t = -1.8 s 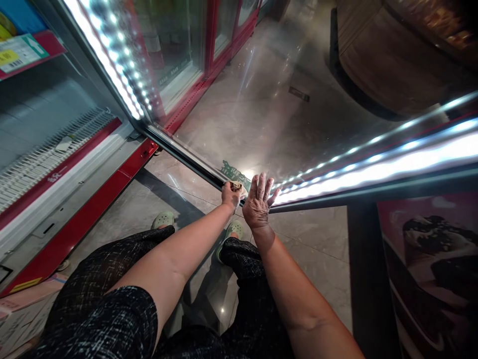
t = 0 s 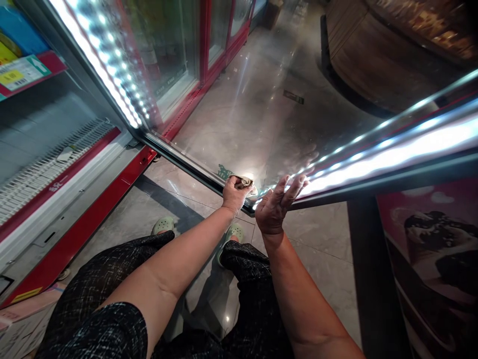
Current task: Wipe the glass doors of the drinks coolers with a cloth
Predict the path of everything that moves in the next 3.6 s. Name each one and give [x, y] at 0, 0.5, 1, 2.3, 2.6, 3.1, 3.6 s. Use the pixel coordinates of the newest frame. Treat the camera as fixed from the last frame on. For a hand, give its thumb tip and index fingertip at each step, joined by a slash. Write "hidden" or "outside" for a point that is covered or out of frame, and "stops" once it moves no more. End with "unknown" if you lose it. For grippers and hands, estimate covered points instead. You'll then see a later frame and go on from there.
crumpled beige cloth: [243, 182] [244, 181] [245, 179] [222, 163] [221, 161] [215, 166] hidden
glass cooler door with LED strips: [252, 88] [258, 86] [261, 82] [257, 79] stops
right hand: [273, 193]/[288, 177] [276, 194]/[302, 179] [276, 194]/[304, 179] [267, 189]/[284, 170] [261, 187]/[279, 167] stops

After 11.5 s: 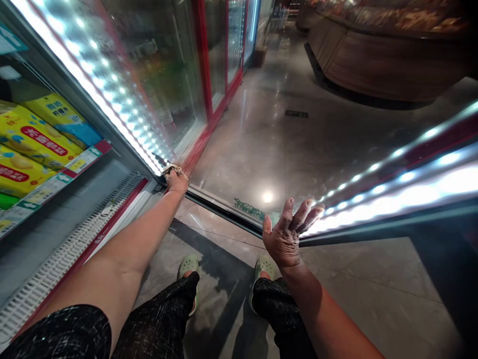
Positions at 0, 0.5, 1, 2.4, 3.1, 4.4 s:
crumpled beige cloth: hidden [185, 176] [196, 181] [204, 185] [220, 193] [237, 202]
glass cooler door with LED strips: [260, 112] [264, 110] [263, 111] [269, 113] [269, 116] [274, 114]

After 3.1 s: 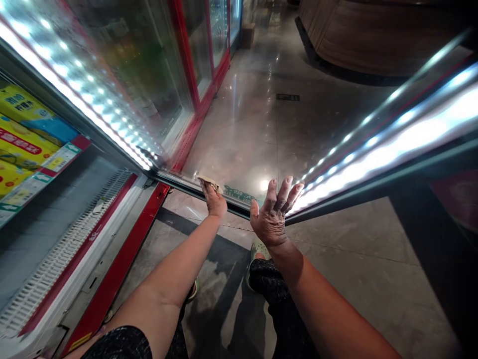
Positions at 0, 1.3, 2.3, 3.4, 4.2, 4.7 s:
crumpled beige cloth: [209, 182] [226, 189] [241, 198] hidden [258, 198] [241, 193]
left hand: [218, 194]/[208, 179] [236, 197]/[227, 186] [249, 199]/[247, 197] unknown
right hand: [256, 201]/[273, 182] [257, 202]/[274, 182] [263, 204]/[279, 185] [276, 207]/[301, 192] [270, 208]/[297, 191] [265, 206]/[292, 190]

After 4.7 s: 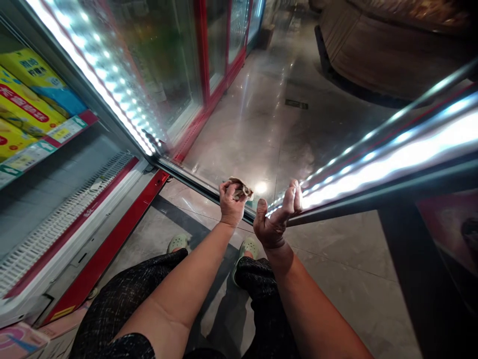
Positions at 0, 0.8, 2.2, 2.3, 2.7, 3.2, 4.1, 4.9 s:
crumpled beige cloth: [240, 188] [224, 183] [204, 168] [211, 173] [211, 175] [202, 163] [196, 158] [176, 154]
glass cooler door with LED strips: [254, 98] [250, 95] [243, 91] [241, 91] [239, 96] [239, 94] [233, 93] [233, 92]
left hand: [248, 195]/[243, 188] [233, 190]/[228, 184] [212, 174]/[204, 168] [214, 177]/[209, 172] [214, 177]/[211, 173] [207, 169]/[203, 164] [202, 164]/[197, 159] [185, 157]/[180, 154]
right hand: [262, 201]/[291, 188] [258, 201]/[279, 186] [239, 192]/[247, 172] [239, 192]/[246, 171] [240, 191]/[239, 168] [239, 189]/[238, 168] [240, 186]/[245, 169] [238, 187]/[246, 169]

